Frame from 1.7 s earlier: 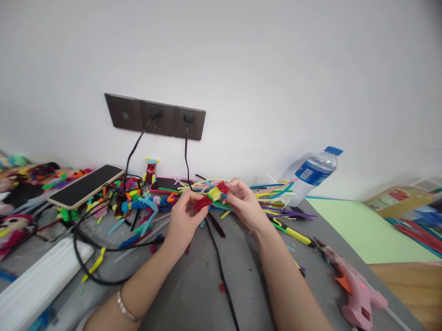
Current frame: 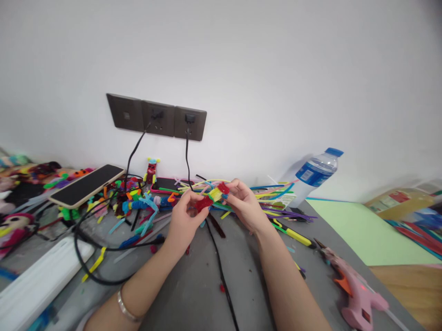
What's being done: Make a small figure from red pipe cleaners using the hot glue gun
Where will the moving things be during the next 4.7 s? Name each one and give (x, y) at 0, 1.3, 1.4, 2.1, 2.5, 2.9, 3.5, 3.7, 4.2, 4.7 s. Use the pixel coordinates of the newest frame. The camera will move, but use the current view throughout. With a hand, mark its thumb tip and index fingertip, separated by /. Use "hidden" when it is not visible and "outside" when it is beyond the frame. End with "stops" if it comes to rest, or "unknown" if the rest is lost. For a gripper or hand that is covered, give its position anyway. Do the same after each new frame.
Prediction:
red and yellow pipe cleaner figure: (213, 196) (212, 195) (213, 194) (215, 192) (207, 202) (201, 204) stops
left hand: (207, 208)/(202, 202) (205, 206)/(201, 199) (205, 205)/(201, 198) (204, 199)/(201, 190) (195, 191)/(200, 200) (190, 190)/(193, 198) stops
right hand: (223, 194)/(227, 190) (224, 190)/(228, 190) (230, 186)/(232, 186) (223, 187)/(223, 190) (213, 196)/(214, 197) (211, 195)/(206, 202) (210, 195)/(210, 206) stops

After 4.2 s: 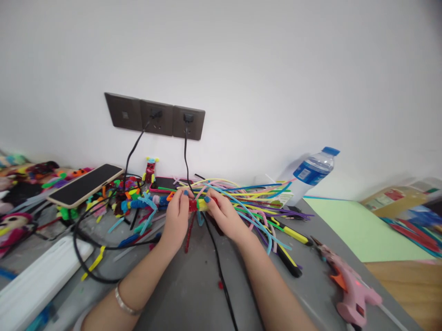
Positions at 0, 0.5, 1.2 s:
right hand: (205, 196)/(210, 208) (207, 196)/(208, 206) (209, 195)/(203, 200)

